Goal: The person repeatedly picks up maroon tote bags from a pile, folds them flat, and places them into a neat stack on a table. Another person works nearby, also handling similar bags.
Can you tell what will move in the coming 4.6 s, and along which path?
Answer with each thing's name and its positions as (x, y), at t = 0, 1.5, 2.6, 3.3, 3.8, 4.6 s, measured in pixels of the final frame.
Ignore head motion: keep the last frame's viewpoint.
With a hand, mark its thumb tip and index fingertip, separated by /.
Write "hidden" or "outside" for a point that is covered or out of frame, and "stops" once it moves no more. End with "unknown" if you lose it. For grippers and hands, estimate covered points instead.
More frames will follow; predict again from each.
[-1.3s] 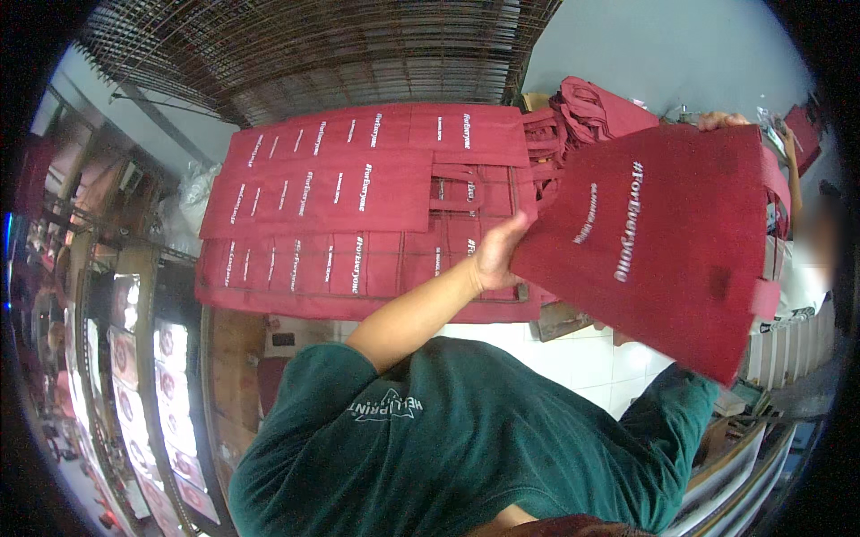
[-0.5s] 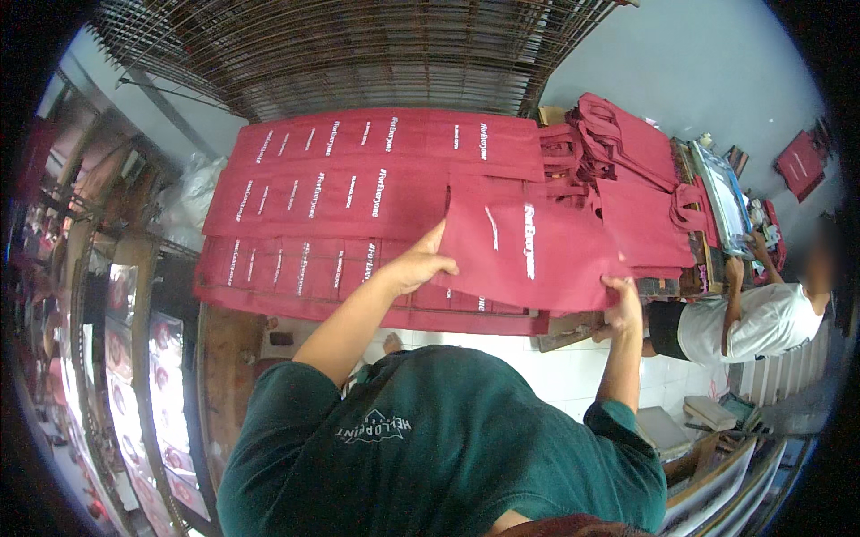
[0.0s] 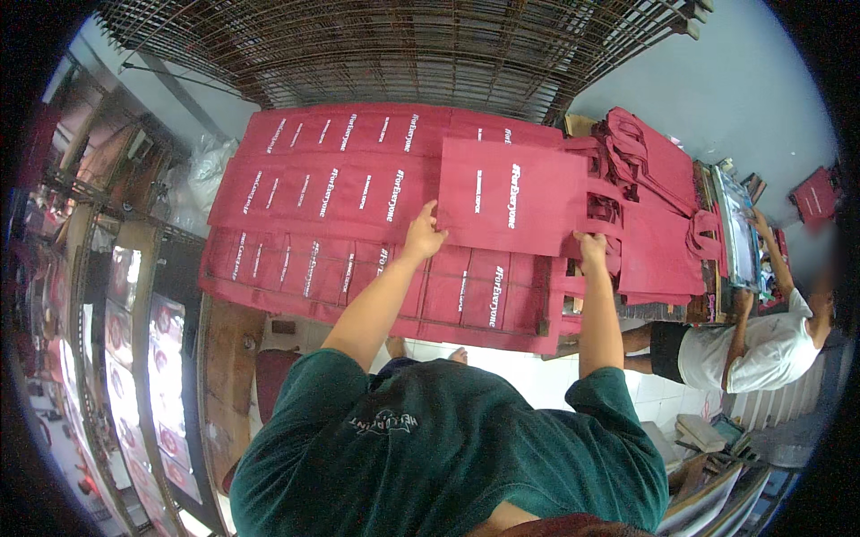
maroon printed tote bag: (512, 196) (495, 214) stops
maroon printed tote bag: hidden hidden (650, 249) (581, 265) (268, 181) (230, 266)
left hand: (440, 236)/(428, 204) (429, 243)/(425, 228) (402, 289)/(391, 273) (577, 268)/(571, 245) (212, 200)/(211, 179) (231, 299)/(216, 289)
right hand: (570, 231)/(575, 224) (584, 253)/(587, 255) (647, 272)/(646, 268) (581, 285)/(582, 273) (383, 255)/(384, 236) (277, 306)/(291, 286)

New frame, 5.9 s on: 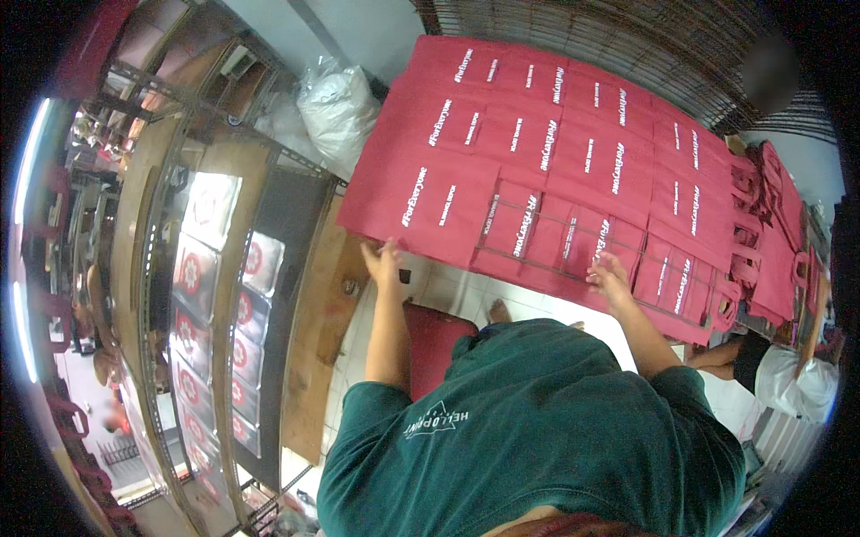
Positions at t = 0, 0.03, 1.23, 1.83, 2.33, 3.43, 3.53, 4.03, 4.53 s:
maroon printed tote bag: hidden hidden (802, 255) (804, 342) (750, 319) (531, 229) stops
left hand: (389, 240)/(364, 241) (386, 241)/(361, 245) (565, 303)/(557, 288) (739, 296)/(743, 300) (696, 315)/(702, 248) (457, 248)/(446, 222) (455, 248)/(448, 231) (454, 240)/(447, 230) (452, 239)/(443, 230)
right hand: (595, 263)/(600, 253) (599, 264)/(604, 253) (810, 274)/(816, 263) (823, 300)/(825, 274) (763, 363)/(762, 344) (629, 273)/(632, 267) stops

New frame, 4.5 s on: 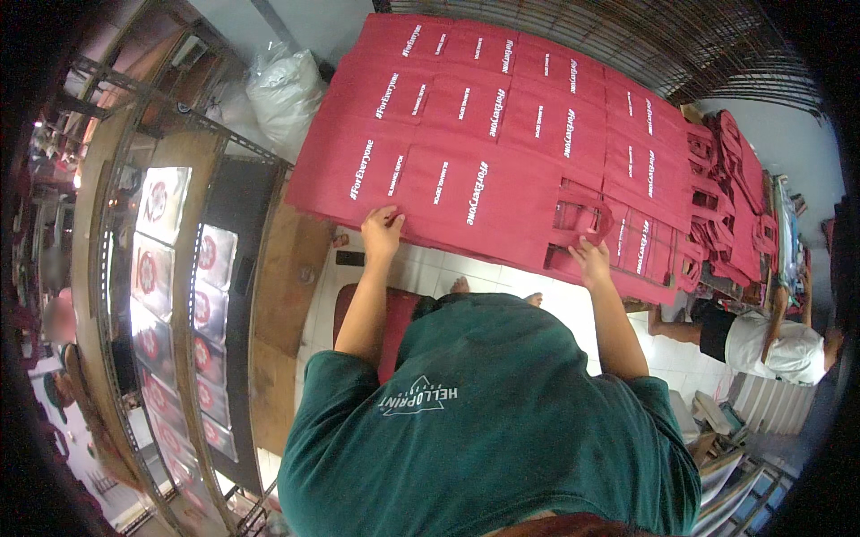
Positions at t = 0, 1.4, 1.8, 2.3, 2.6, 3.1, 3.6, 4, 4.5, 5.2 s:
maroon printed tote bag: hidden hidden hidden hidden hidden (759, 248) (763, 250) (761, 251) (782, 271) (721, 279)
left hand: (402, 215)/(393, 207) (394, 298)/(381, 290) (418, 283)/(412, 280) (489, 297)/(474, 285) (494, 298)/(480, 288) (441, 308)/(433, 300) (456, 340)/(445, 330) (439, 335)/(429, 328) (658, 251)/(645, 254) (679, 276)/(687, 219)
right hand: (582, 239)/(586, 231) (614, 332)/(630, 324) (599, 335)/(607, 328) (639, 343)/(646, 347) (675, 308)/(686, 304) (753, 275)/(741, 280) (738, 266)/(753, 272) (741, 266)/(748, 263) (818, 273)/(823, 268) (748, 343)/(737, 299)

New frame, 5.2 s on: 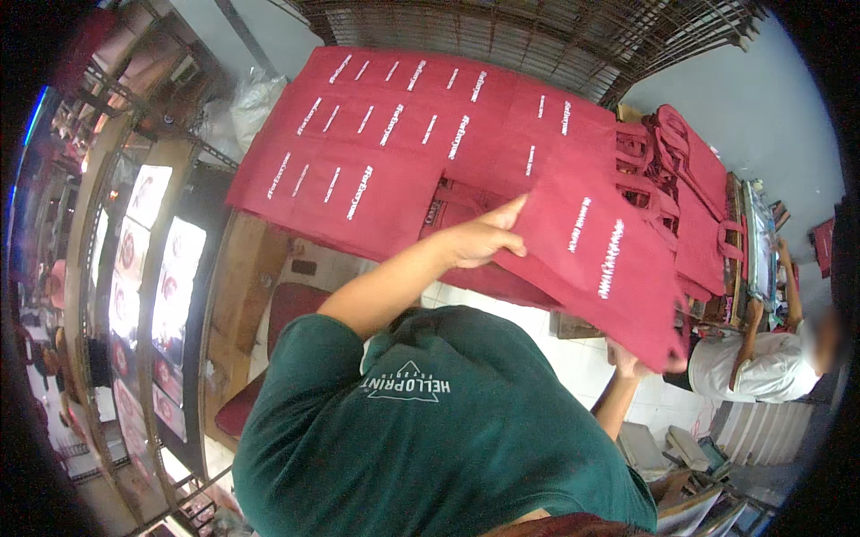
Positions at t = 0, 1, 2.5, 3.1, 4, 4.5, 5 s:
maroon printed tote bag: (603, 260) (432, 214) stops
maroon printed tote bag: hidden hidden hidden (685, 249) (722, 298) (681, 316) (591, 274)
left hand: (524, 254)/(546, 193) (373, 238)/(370, 228) (366, 233)/(360, 226) (361, 246)/(347, 232) (584, 240)/(603, 285) (624, 319)/(646, 289) (542, 258)/(554, 221)
right hand: (677, 351)/(658, 296) (541, 256)/(544, 249) (539, 263)/(545, 259) (630, 287)/(655, 275) (786, 287)/(794, 277) (707, 351)/(703, 321) (659, 316)/(655, 300)

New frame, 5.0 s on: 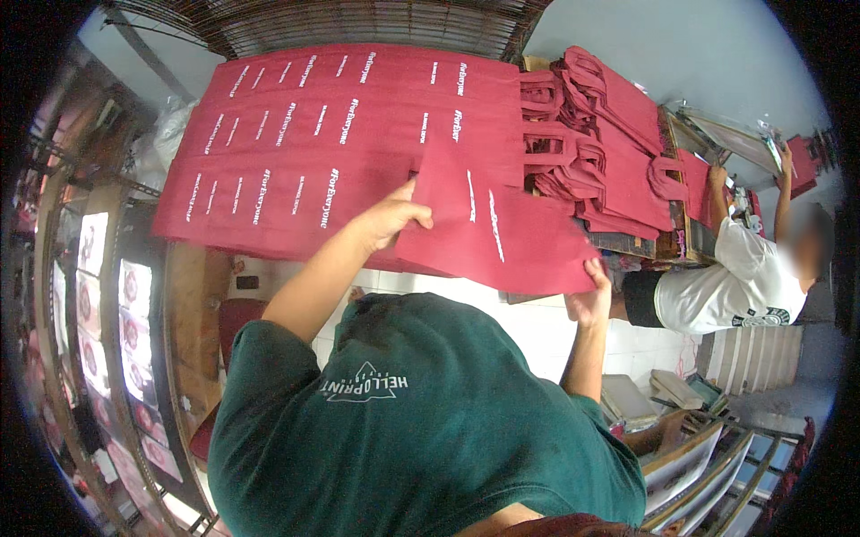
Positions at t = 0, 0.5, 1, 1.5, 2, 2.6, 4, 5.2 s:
maroon printed tote bag: (492, 228) (447, 214) stops
wire drying rack shelf: hidden outside outside outside outside outside (347, 127) (337, 142)
left hand: (428, 220)/(441, 181) (378, 235)/(372, 221) (377, 234)/(374, 225) (376, 233)/(373, 225) (379, 233)/(373, 221) outside (398, 257)/(389, 238) (366, 267)/(358, 256)
right hand: (591, 262)/(585, 245) (513, 247)/(520, 248) (512, 248)/(515, 247) (511, 249)/(513, 250) (514, 248)/(520, 250) (559, 316)/(559, 318) (539, 306)/(540, 307) (655, 172)/(649, 169)

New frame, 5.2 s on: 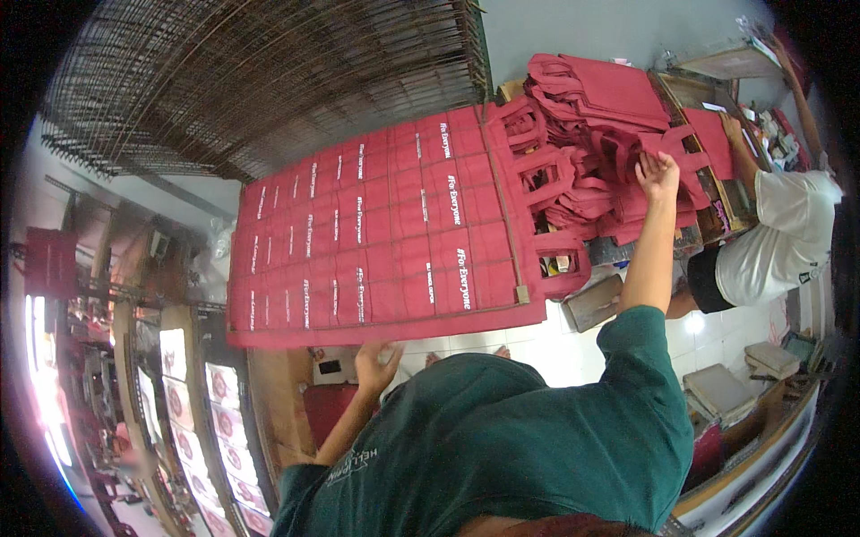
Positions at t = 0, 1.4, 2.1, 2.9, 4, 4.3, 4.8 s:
maroon printed tote bag: (645, 175) (213, 247) (257, 207) stops
left hand: (400, 350)/(392, 342) (198, 263)/(193, 237) (364, 456)/(366, 456) (347, 449)/(352, 446) (351, 422)/(354, 422) (367, 394)/(368, 391) (362, 402)/(360, 400)
right hand: (661, 152)/(655, 151) (305, 245)/(297, 208) (295, 203)/(298, 187) (294, 201)/(303, 187) (397, 189)/(397, 179) (575, 220)/(580, 214) (641, 202)/(646, 203)

